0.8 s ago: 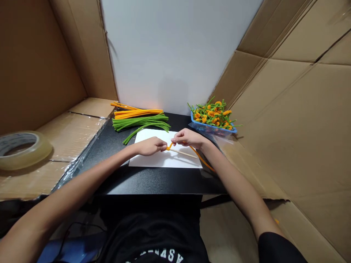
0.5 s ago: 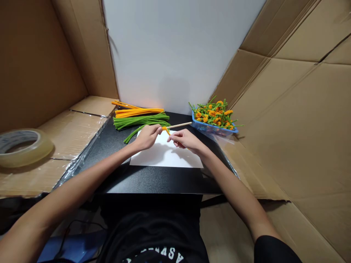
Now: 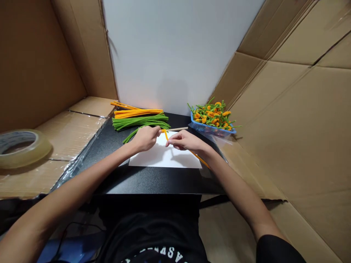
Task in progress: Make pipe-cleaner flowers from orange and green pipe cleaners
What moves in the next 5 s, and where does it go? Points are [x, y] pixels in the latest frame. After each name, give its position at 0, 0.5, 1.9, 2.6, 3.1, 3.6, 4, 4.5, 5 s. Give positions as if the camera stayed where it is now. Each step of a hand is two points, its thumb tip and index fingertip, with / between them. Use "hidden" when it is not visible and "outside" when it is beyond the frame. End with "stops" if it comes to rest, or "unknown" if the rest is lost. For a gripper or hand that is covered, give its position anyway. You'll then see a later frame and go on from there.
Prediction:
thin wooden stick: [172, 130] [172, 130] [184, 133] [179, 131] [181, 154] [173, 138] [176, 133] [175, 125] [176, 137]
orange pipe cleaner: [177, 145] [179, 142] [181, 142] [176, 137] [177, 150] [177, 140] [176, 134] [173, 131] [175, 137]
left hand: [160, 133]/[157, 138] [160, 134]/[158, 138] [169, 132]/[161, 140] [165, 133]/[162, 139] [165, 149]/[158, 153] [161, 140]/[160, 144] [165, 138]/[164, 142] [164, 134]/[161, 139] [162, 140]/[158, 144]
right hand: [167, 142]/[167, 147] [170, 139]/[172, 144] [175, 140]/[174, 142] [173, 138]/[175, 140] [177, 151]/[178, 151] [173, 138]/[170, 138] [176, 133]/[172, 134] [174, 134]/[173, 136] [177, 136]/[180, 144]

